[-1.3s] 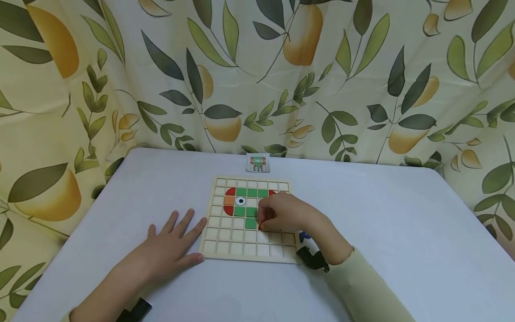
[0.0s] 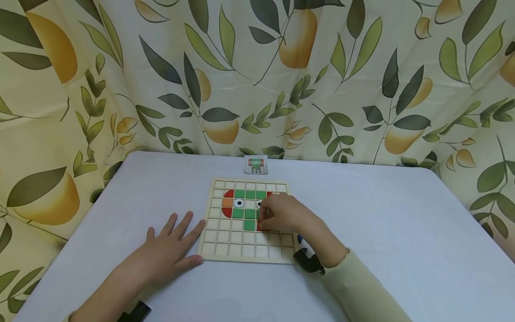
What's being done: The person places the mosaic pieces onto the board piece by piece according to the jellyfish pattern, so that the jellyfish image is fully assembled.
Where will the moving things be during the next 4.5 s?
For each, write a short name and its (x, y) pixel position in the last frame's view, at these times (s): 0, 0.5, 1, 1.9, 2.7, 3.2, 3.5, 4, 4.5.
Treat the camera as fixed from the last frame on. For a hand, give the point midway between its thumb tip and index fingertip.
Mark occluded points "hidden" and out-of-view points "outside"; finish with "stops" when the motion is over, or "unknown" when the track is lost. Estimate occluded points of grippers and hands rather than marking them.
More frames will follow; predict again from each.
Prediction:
red quarter-circle mosaic piece: (299, 224) (299, 224) (293, 221) (281, 218) (241, 226) stops
right hand: (269, 225) (290, 205) (305, 220) (286, 211) (250, 218) (252, 219) (253, 230) (297, 204) (307, 216)

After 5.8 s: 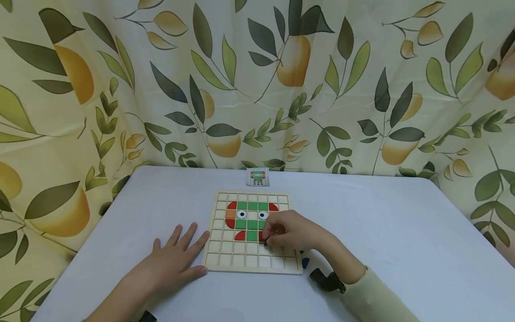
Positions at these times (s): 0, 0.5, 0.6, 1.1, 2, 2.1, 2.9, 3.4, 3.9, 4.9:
right hand: (275, 240) (274, 245) (276, 245) (284, 237) (274, 251) (275, 249) (275, 246) (277, 245) (314, 227) (296, 230)

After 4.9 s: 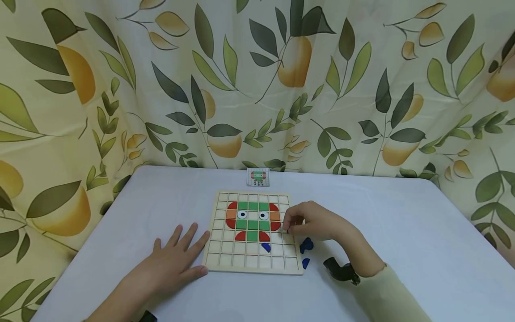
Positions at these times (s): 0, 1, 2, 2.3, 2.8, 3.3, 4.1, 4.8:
blue semicircle mosaic piece: (307, 241) hidden hidden hidden (306, 242) (300, 232) (258, 240) (248, 249)
right hand: (297, 230) (275, 255) (276, 254) (293, 236) (315, 240) (311, 234) (267, 236) (255, 245)

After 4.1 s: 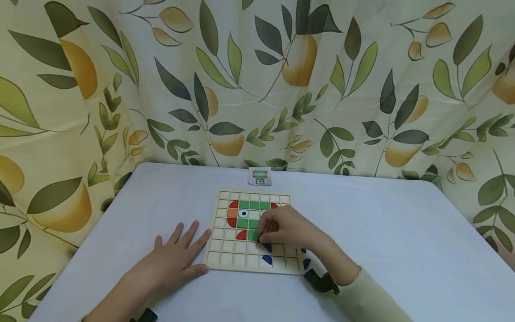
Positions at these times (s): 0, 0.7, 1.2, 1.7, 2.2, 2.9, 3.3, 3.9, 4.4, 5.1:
blue semicircle mosaic piece: (259, 240) (250, 248) stops
blue semicircle mosaic piece: (304, 250) (304, 250) (304, 250) (303, 247) (303, 244) hidden hidden hidden (251, 254) (250, 259)
right hand: (269, 236) (257, 245) (266, 232) (312, 242) (311, 246) (283, 242) (270, 245) (266, 239) (260, 252) (265, 257)

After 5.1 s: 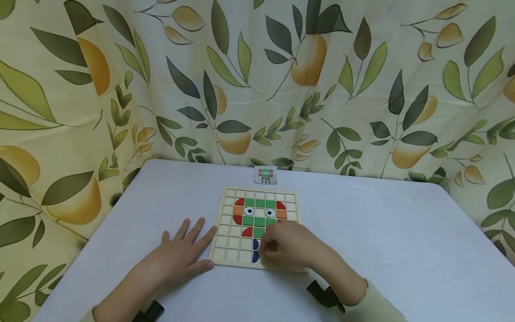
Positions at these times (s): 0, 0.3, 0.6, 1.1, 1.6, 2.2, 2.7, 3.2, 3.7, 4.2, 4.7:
blue semicircle mosaic piece: hidden hidden hidden hidden (318, 247) (315, 249) (311, 243) (307, 237) (267, 235) (244, 246) (245, 244)
right hand: (271, 255) (270, 261) (271, 260) (269, 263) (299, 229) (322, 244) (319, 243) (313, 232) (276, 233) (252, 240) (258, 233)

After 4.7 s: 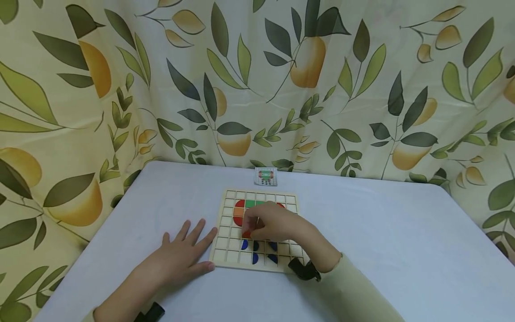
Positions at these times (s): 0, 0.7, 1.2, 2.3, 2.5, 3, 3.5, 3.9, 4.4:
blue semicircle mosaic piece: (312, 263) (312, 263) (312, 263) (320, 253) (317, 251) (284, 252) (248, 253) (242, 260) (243, 258)
right hand: (258, 234) (256, 247) (288, 234) (323, 245) (320, 243) (318, 242) (258, 252) (250, 259) (263, 242)

